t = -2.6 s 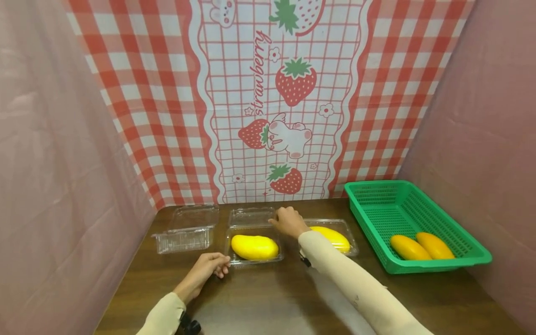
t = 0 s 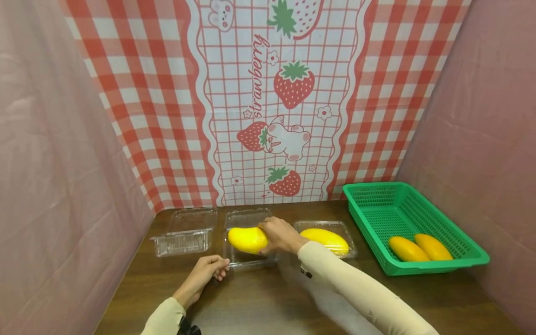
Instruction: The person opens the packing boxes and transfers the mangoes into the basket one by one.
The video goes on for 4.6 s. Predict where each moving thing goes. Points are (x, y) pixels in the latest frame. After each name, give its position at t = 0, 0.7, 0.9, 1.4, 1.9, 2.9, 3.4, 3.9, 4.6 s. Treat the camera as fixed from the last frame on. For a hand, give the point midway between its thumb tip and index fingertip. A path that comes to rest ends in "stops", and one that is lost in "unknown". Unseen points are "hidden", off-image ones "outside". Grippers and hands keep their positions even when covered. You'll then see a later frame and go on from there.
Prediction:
yellow mango: (250, 240) (254, 229) (256, 226) (261, 224) (265, 219) (285, 208) (295, 203) (305, 199) (319, 194)
right hand: (264, 241) (268, 230) (269, 228) (274, 226) (279, 221) (296, 211) (306, 208) (315, 204) (328, 200)

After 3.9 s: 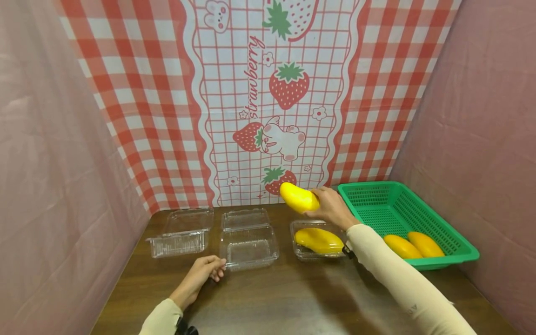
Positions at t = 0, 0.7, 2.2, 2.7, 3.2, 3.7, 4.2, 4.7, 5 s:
yellow mango: (301, 198) (314, 194) (357, 192) (366, 192) (376, 195) (387, 201) (393, 207) (396, 214) (397, 216)
right hand: (311, 203) (324, 199) (363, 199) (373, 200) (382, 202) (394, 208) (399, 214) (402, 220) (403, 221)

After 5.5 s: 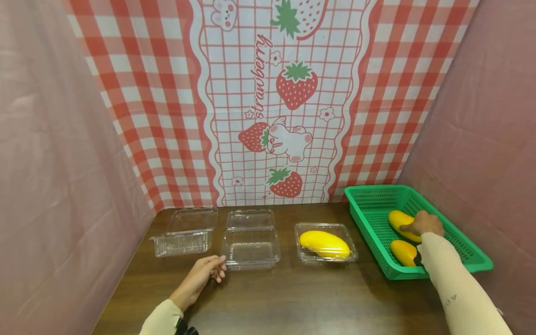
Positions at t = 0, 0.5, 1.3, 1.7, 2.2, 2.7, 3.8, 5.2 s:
left hand: (232, 262) (231, 260) (238, 265) (251, 270) (271, 275) (286, 275) (304, 264) (303, 262)
right hand: (412, 228) (410, 227) (372, 212) (352, 215) (326, 236) (314, 256) (309, 258) (306, 256)

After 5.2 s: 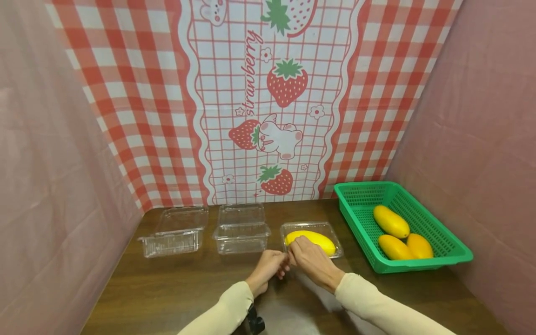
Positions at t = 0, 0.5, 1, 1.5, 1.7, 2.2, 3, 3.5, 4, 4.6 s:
right hand: (297, 252) (297, 254) (315, 252) (329, 252) (330, 251) (330, 243) (333, 210) (333, 198) (329, 207) (329, 216)

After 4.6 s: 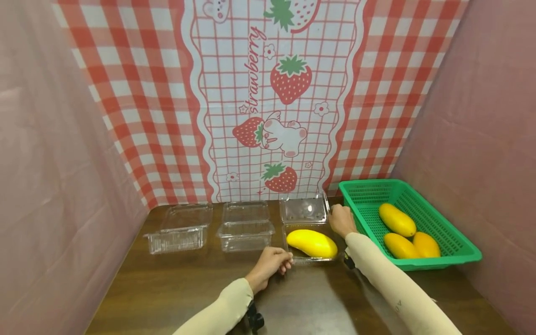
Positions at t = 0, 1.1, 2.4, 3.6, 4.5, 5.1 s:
yellow mango: (312, 243) (312, 243) (311, 242) (310, 242) (312, 238) (316, 232)
right hand: (333, 214) (331, 217) (320, 241) (321, 243) (324, 239) (328, 233)

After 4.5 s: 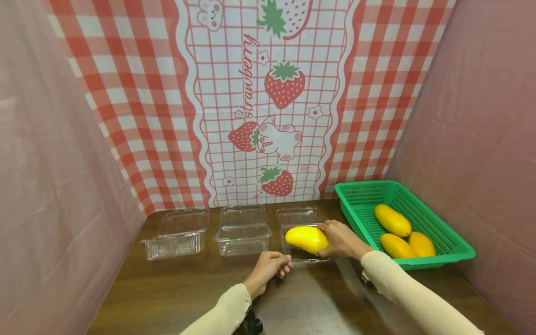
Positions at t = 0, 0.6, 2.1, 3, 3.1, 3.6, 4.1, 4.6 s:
yellow mango: (308, 239) (312, 233) (336, 210) (354, 201) (356, 201) (367, 203) (372, 206) (371, 211)
right hand: (321, 240) (325, 235) (346, 215) (362, 209) (364, 209) (375, 212) (383, 217) (381, 219)

